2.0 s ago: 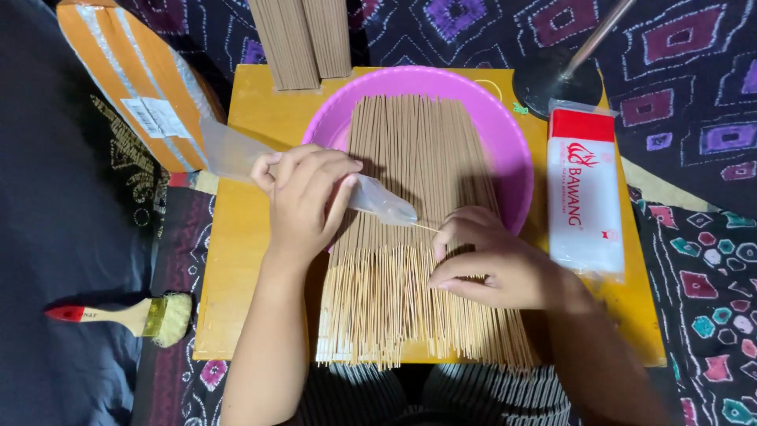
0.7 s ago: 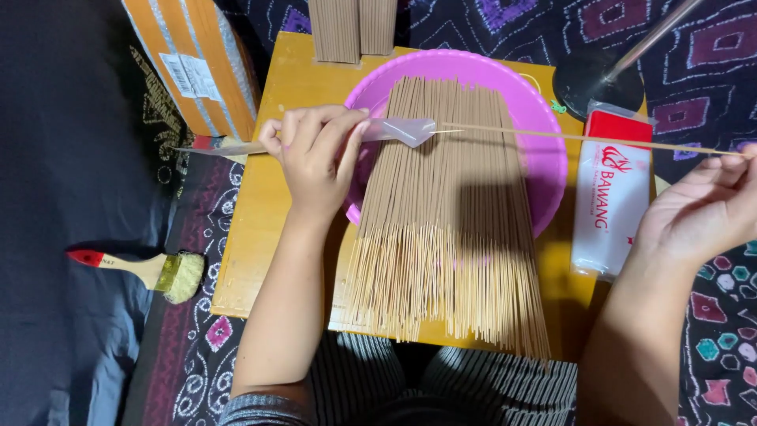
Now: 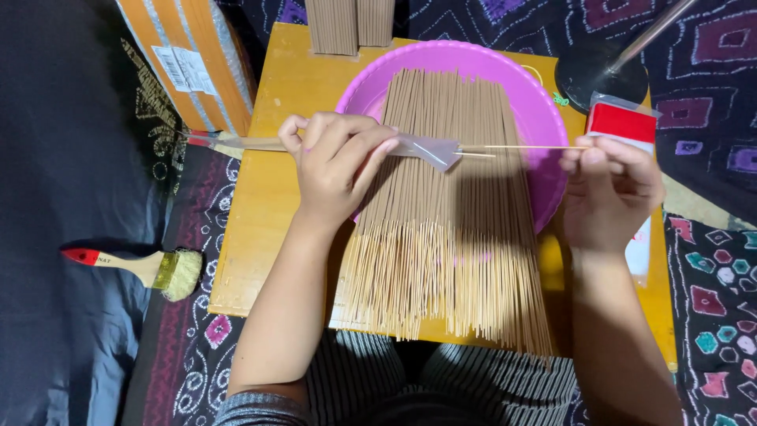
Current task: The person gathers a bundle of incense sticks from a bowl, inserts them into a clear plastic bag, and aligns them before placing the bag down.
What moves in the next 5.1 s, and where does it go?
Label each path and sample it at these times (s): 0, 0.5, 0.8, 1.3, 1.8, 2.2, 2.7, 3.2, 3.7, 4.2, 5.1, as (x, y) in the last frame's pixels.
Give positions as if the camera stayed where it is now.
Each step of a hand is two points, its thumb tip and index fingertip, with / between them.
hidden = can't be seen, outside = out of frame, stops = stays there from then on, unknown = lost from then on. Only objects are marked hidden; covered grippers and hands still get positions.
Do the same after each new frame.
clear plastic bag: (325, 147) (348, 153) (352, 160) (351, 159) (331, 145) (329, 145) (338, 140) (337, 139) (335, 146) (340, 160) (351, 169)
incense stick: (444, 147) (386, 166) (379, 171) (373, 168) (361, 159) (359, 163) hidden hidden hidden hidden hidden
incense stick: hidden hidden hidden hidden hidden hidden (577, 159) (630, 179) (614, 170) (435, 176) (378, 187)
left hand: (397, 134)/(394, 130) (416, 156)/(419, 155) (414, 158)/(417, 156) (417, 156)/(420, 154) (395, 130)/(400, 128) (403, 135)/(405, 134) (402, 136)/(397, 133) (397, 131)/(392, 127) (401, 132)/(392, 131) (408, 140)/(403, 142) (416, 152)/(417, 155)
right hand: (594, 154)/(604, 146) (505, 194)/(507, 186) (502, 203)/(497, 193) (502, 200)/(497, 186) (481, 250)/(475, 253) (470, 265)/(467, 264) (625, 189)/(638, 189) outside (754, 185)/outside (572, 168)/(578, 170) (509, 208)/(497, 198)

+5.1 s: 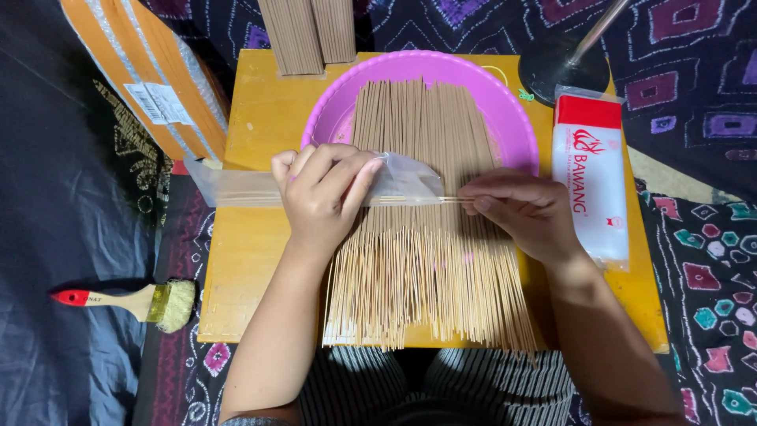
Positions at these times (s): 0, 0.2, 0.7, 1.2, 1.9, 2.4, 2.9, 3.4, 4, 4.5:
clear plastic bag: (313, 183) (313, 182) (322, 188) (318, 185) (335, 188) (324, 189) (307, 182) (285, 172) (294, 171) (294, 172)
left hand: (375, 158)/(378, 161) (376, 157)/(379, 160) (392, 167)/(392, 169) (402, 177)/(399, 177) (390, 187)/(363, 173) (429, 225)/(422, 175) (389, 171)/(392, 170) (355, 144)/(357, 145) (364, 147)/(361, 149) (364, 145)/(362, 147)
right hand: (480, 199)/(467, 191) (477, 200)/(467, 190) (474, 222)/(460, 204) (459, 235)/(450, 187) (465, 230)/(458, 190) (466, 227)/(455, 203) (512, 195)/(504, 185) (452, 261)/(449, 261) (638, 150)/(656, 153) (732, 136)/outside

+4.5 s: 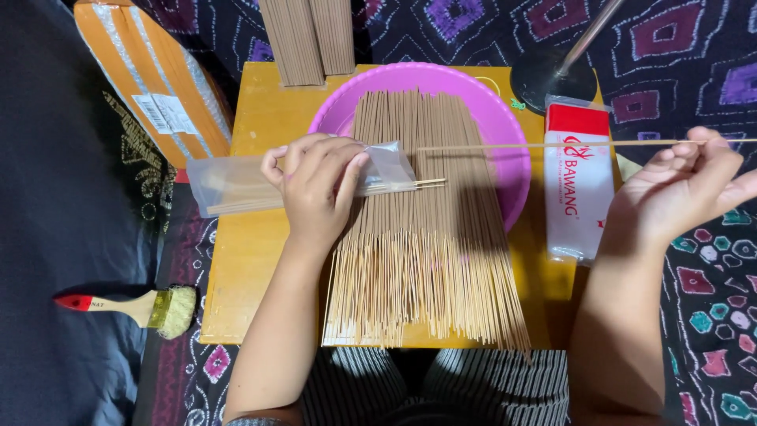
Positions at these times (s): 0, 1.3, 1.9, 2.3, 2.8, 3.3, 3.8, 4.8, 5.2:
clear plastic bag: (298, 178) (308, 187) (320, 196) (313, 184) (297, 183) (304, 182) stops
incense stick: (585, 144) (356, 201) (338, 212) hidden hidden hidden hidden hidden hidden
left hand: (365, 153)/(363, 154) (376, 162)/(378, 164) (387, 177)/(391, 161) (374, 165)/(378, 154) (356, 153)/(359, 141) stops
right hand: (721, 146)/outside (473, 193)/(474, 184) (461, 215)/(457, 201) (457, 220)/(458, 182) (446, 265)/(436, 267) (445, 274)/(439, 274) (639, 155)/(664, 157) (705, 141)/outside (711, 142)/(750, 142)

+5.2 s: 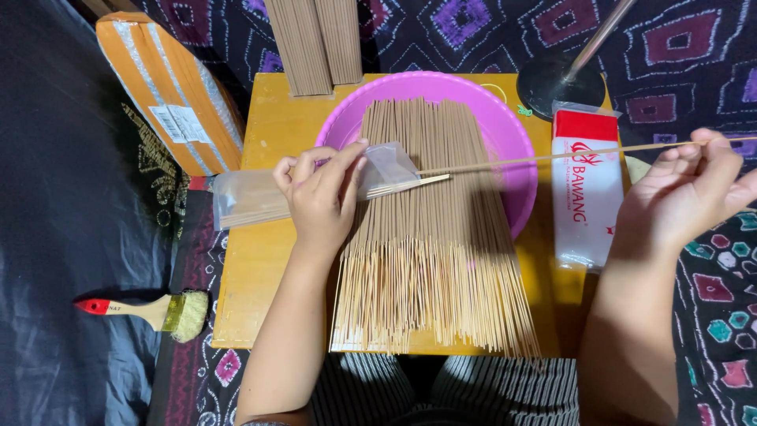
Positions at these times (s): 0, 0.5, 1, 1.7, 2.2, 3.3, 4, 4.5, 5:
clear plastic bag: (313, 186) (316, 188) (328, 194) (319, 185) (311, 187) (315, 188) (315, 188) (316, 188) (322, 191)
incense stick: (585, 154) (480, 168) (355, 209) hidden hidden hidden hidden hidden hidden
incense stick: hidden hidden hidden hidden hidden (582, 153) (594, 162) (493, 166) (345, 209)
left hand: (363, 160)/(362, 142) (370, 162)/(370, 146) (382, 172)/(388, 163) (371, 167)/(377, 158) (363, 158)/(367, 149) (365, 161)/(366, 149) (368, 160)/(367, 148) (371, 161)/(371, 150) (372, 166)/(380, 160)
right hand: (722, 143)/outside (602, 149)/(620, 136) (479, 202)/(477, 190) (483, 201)/(483, 187) (449, 274)/(446, 275) (644, 164)/(697, 162) (737, 156)/(748, 163) (619, 153)/(645, 137) (468, 209)/(461, 194)

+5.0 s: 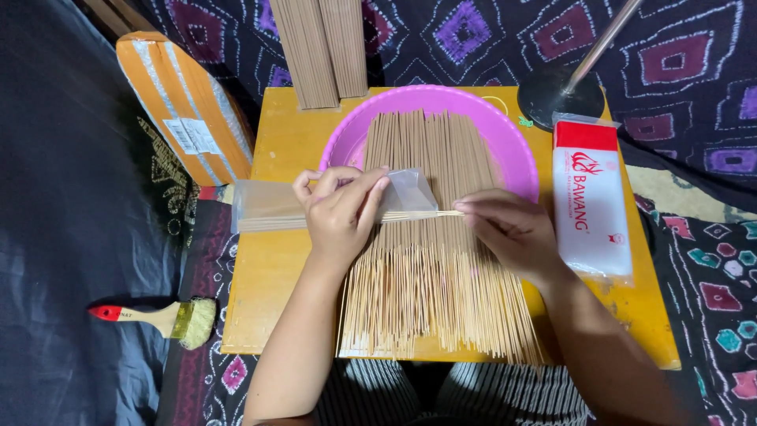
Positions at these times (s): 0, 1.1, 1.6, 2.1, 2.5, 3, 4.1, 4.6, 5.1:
clear plastic bag: (331, 201) (333, 206) (333, 207) (331, 205) (330, 206) (331, 207) (332, 196) (340, 216) (342, 216)
incense stick: hidden hidden hidden (612, 144) (608, 161) (600, 169) (532, 175) (409, 213) (368, 225)
right hand: (470, 220)/(463, 206) (458, 281)/(455, 282) (503, 230)/(504, 224) (675, 151)/(701, 146) (719, 155)/outside (694, 152)/outside (619, 161)/(701, 140) (531, 181)/(533, 170) (489, 205)/(482, 184)

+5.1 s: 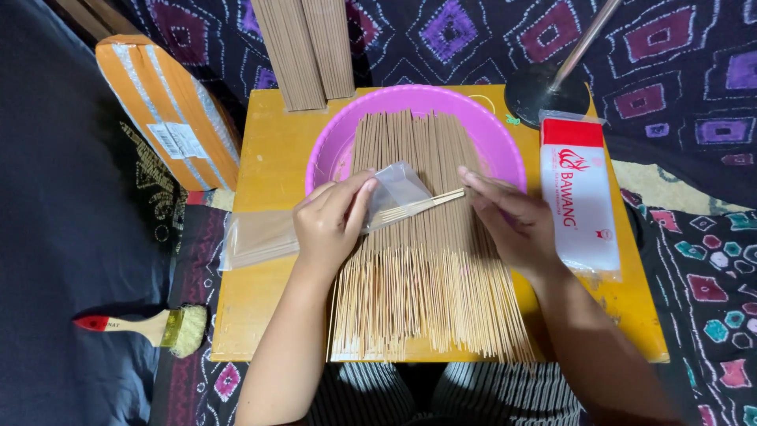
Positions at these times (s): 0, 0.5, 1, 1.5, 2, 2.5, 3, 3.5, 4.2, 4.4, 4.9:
clear plastic bag: (324, 218) (317, 217) (307, 217) (307, 216) (308, 214) (307, 212) (310, 213) (310, 213) (312, 213) (314, 214) (321, 215)
incense stick: hidden hidden hidden hidden hidden (604, 133) (592, 143) (577, 148) (480, 172) (432, 184) (365, 209)
left hand: (368, 182)/(372, 176) (358, 176)/(360, 172) (353, 171)/(359, 172) (356, 173)/(361, 173) (353, 172)/(357, 170) (357, 169)/(354, 163) (359, 171)/(359, 166) (361, 172)/(361, 167) (364, 174)/(364, 170) (365, 175)/(371, 174) (375, 185)/(381, 184)
right hand: (474, 200)/(466, 179) (471, 209)/(466, 180) (447, 267)/(428, 276) (437, 287)/(428, 287) (451, 263)/(445, 267) (672, 152)/outside (677, 144)/outside (674, 145)/(754, 135) (602, 146)/(631, 128) (575, 142)/(585, 135) (472, 195)/(473, 187)

